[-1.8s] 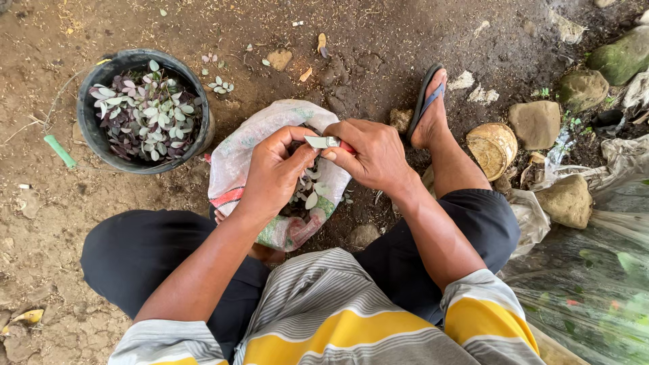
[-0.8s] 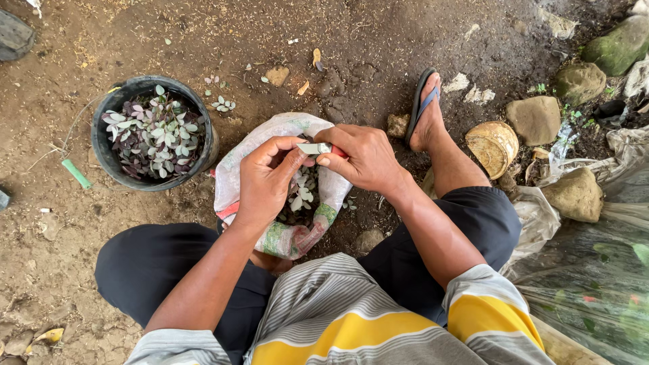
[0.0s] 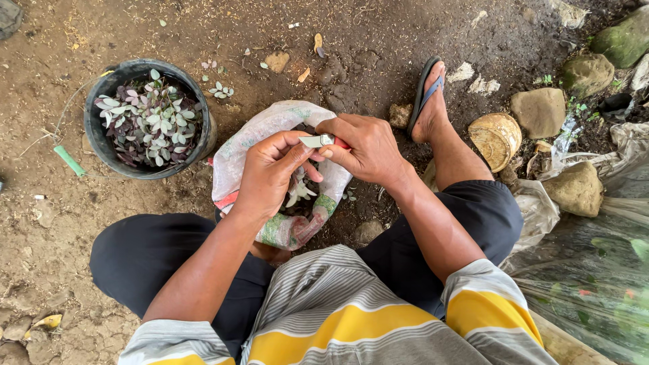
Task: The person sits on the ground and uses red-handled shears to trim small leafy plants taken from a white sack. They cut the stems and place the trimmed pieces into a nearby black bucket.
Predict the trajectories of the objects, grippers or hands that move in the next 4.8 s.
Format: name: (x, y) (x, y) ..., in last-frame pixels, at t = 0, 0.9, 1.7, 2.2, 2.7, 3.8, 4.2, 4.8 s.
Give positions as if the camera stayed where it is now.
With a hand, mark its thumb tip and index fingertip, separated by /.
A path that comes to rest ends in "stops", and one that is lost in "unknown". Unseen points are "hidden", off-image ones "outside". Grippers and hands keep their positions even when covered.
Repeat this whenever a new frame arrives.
red-handled knife: (324, 141) (354, 104) (317, 142) (311, 156) (309, 147) (303, 165) (310, 162) (310, 153)
leafy plant cutting: hidden hidden hidden (291, 183) (281, 185) (289, 198) (291, 198) (284, 190)
left hand: (308, 145)/(317, 144) (299, 188)/(284, 187) (286, 184)/(284, 185) (283, 168)/(283, 168) (285, 162)/(284, 157) (289, 170)/(296, 168) (290, 172)/(296, 174) (283, 166)/(290, 166)
right hand: (321, 151)/(323, 131) (365, 114)/(346, 112) (306, 160)/(310, 146) (301, 172)/(301, 165) (294, 168)/(296, 168) (295, 178)/(300, 156) (309, 167)/(310, 153) (304, 164)/(309, 146)

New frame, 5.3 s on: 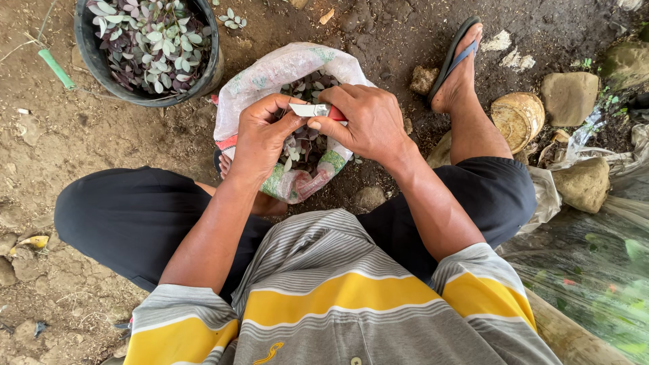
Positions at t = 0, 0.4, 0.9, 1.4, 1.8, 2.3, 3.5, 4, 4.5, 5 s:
red-handled knife: (318, 111) (325, 110) (385, 56) (374, 58) (355, 70) (324, 111) (331, 109) (328, 115) (401, 59) (400, 70)
leafy plant cutting: hidden hidden hidden hidden (315, 141) (304, 149) (303, 143) (304, 148) (285, 129) hidden
left hand: (304, 114)/(306, 108) (306, 117)/(310, 112) (289, 100)/(290, 102) (322, 136)/(324, 136) (325, 115)/(324, 113) (311, 118)/(314, 114) (308, 115)/(311, 116) (310, 116)/(317, 118) (287, 97)/(287, 101) (336, 113)/(327, 112)
right hand: (308, 125)/(323, 100) (319, 125)/(332, 104) (392, 68)/(376, 66) (383, 68)/(370, 68) (364, 79)/(354, 81) (316, 123)/(327, 106) (326, 119)/(332, 105) (322, 129)/(329, 112) (397, 74)/(379, 69) (391, 77)/(379, 67)

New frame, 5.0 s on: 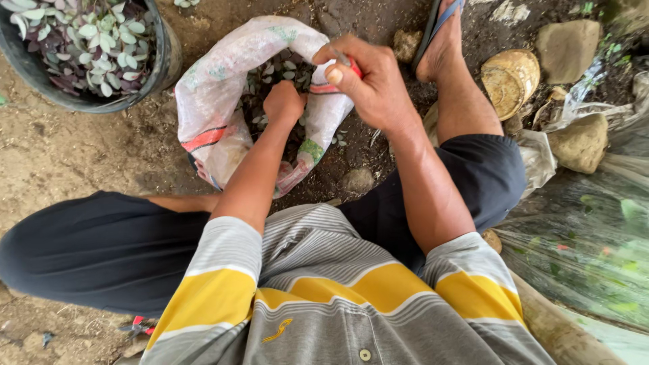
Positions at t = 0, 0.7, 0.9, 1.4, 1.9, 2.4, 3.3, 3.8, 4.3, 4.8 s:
red-handled knife: (343, 59) (289, 94) (295, 92) (297, 101) (294, 88) (272, 106) (285, 97) (298, 111) (298, 115) (295, 103)
leafy plant cutting: hidden (268, 129) (265, 123) (227, 138) (268, 156) (255, 155) (252, 167) (260, 163) (256, 175) (254, 169)
left hand: (303, 96)/(294, 96) (266, 125)/(262, 128) (259, 123)/(258, 127) (229, 114)/(212, 104) (277, 136)/(272, 119) (256, 124)/(259, 119) (255, 132)/(257, 131) (261, 133)/(262, 131) (258, 137)/(274, 141) (260, 136)/(267, 134)
right hand: (330, 70)/(322, 55) (282, 121)/(291, 101) (289, 116)/(303, 115) (301, 122)/(315, 121) (286, 112)/(289, 123) (270, 118)/(278, 101) (281, 109)/(291, 94) (274, 133)/(269, 127) (274, 137)/(269, 136) (272, 125)/(266, 118)

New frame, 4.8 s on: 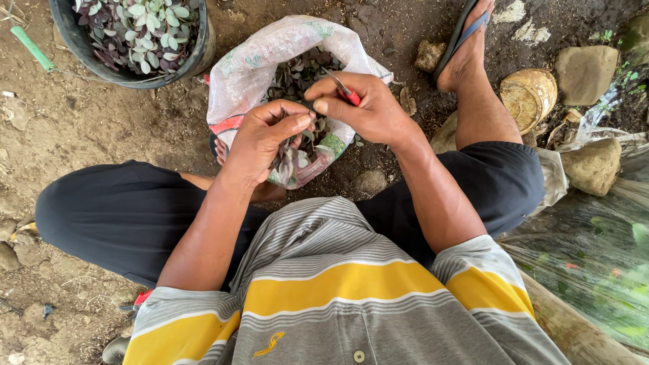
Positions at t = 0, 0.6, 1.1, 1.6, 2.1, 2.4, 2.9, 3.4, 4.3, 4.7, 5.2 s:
red-handled knife: (343, 88) (312, 107) (345, 72) (388, 50) (368, 63) (345, 76) (331, 81) (323, 92) (312, 102) (315, 104) (336, 77)
leafy plant cutting: (294, 148) (297, 141) (291, 142) (281, 117) hidden hidden hidden hidden hidden hidden hidden
leafy plant cutting: hidden hidden hidden hidden hidden (288, 127) (298, 125) (293, 131) (289, 139) (291, 144) (285, 139)
left hand: (303, 117)/(309, 117) (300, 111)/(299, 108) (292, 111)/(294, 111) (272, 88)/(272, 92) (288, 109)/(296, 103) (296, 111)/(292, 105) (298, 102)/(298, 95) (298, 97)/(301, 96) (294, 103)/(302, 101) (299, 110)/(308, 106) (290, 107)/(295, 107)
right hand: (319, 106)/(313, 100) (318, 111)/(314, 92) (339, 75)/(339, 69) (370, 50)/(371, 46) (353, 68)/(354, 64) (335, 89)/(336, 77) (312, 104)/(313, 106) (306, 110)/(310, 112) (307, 114)/(321, 98) (311, 114)/(323, 101) (344, 87)/(345, 87)

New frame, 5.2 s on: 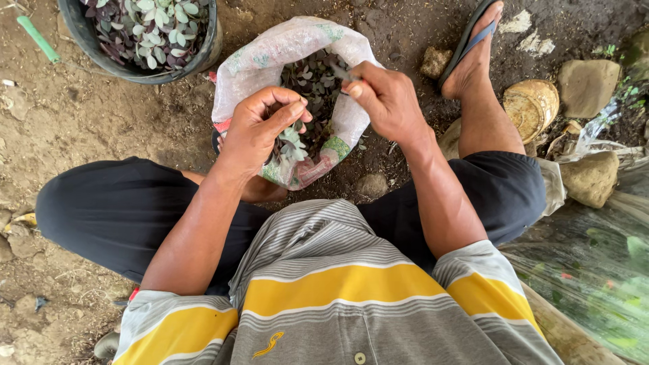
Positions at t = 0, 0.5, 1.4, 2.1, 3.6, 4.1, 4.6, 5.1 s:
red-handled knife: (345, 77) (314, 103) (415, 34) (420, 32) (310, 107) (314, 101) (302, 119) (308, 117)
leafy plant cutting: (291, 138) (293, 139) (293, 118) hidden hidden hidden hidden hidden
leafy plant cutting: hidden hidden hidden hidden (289, 125) (296, 142) stops
left hand: (298, 106)/(302, 106) (302, 107)/(302, 100) (295, 82)/(294, 82) (333, 90)/(330, 89) (289, 141)/(276, 122) (297, 130)/(292, 122) (291, 124)/(290, 118) (292, 125)/(292, 118)
right hand: (353, 87)/(353, 88) (308, 116)/(324, 101) (425, 43)/(400, 49) (434, 41)/(412, 46) (311, 120)/(318, 118) (299, 118)/(300, 115) (312, 121)/(307, 108) (312, 113)/(310, 104)

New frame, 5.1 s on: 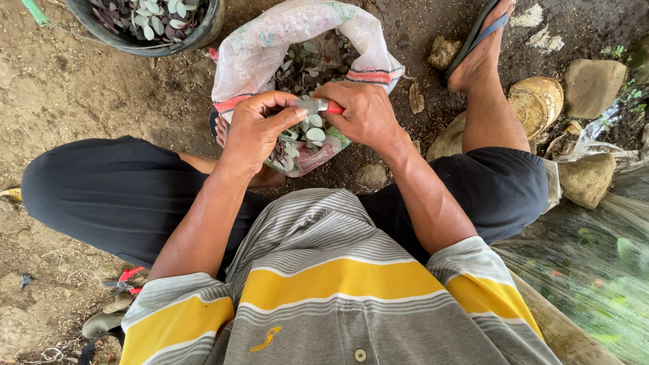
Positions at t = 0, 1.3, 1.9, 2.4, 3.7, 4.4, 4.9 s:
red-handled knife: (318, 105) (317, 110) (384, 56) (377, 59) (326, 102) (333, 98) (321, 103)
leafy plant cutting: (304, 133) (301, 140) (290, 120) hidden hidden hidden hidden
left hand: (301, 113)/(301, 106) (301, 113)/(308, 110) (294, 98)/(294, 99) (332, 127)/(334, 124) (310, 109)/(315, 103) (308, 109)/(307, 105) (308, 107)/(305, 102)
right hand: (323, 102)/(321, 92) (320, 114)/(316, 98) (363, 61)/(362, 59) (358, 67)/(361, 62) (332, 111)/(325, 92) (331, 104)/(331, 89) (329, 110)/(328, 94)

